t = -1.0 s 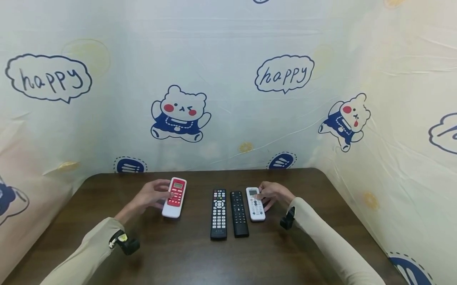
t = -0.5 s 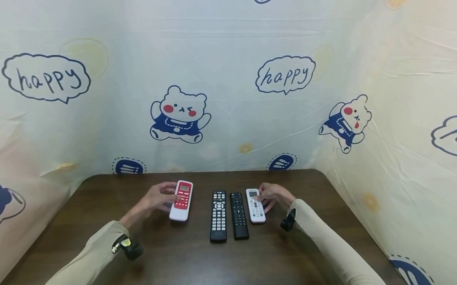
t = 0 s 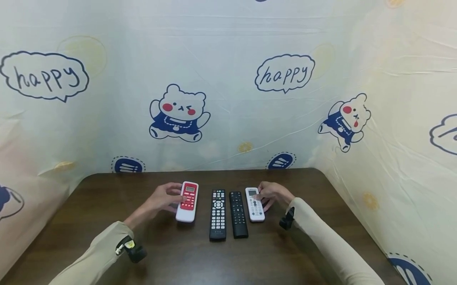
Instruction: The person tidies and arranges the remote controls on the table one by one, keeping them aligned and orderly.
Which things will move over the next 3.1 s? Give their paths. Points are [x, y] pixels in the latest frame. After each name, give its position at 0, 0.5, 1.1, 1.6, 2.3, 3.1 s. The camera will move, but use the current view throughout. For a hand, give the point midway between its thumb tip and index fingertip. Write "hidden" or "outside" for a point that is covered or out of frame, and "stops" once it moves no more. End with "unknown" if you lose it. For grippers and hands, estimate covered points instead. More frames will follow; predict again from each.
red and white remote control: [187, 202] [193, 208] [196, 210] [197, 211] stops
left hand: [176, 192] [182, 198] [185, 200] [186, 202] [185, 204] [184, 206]

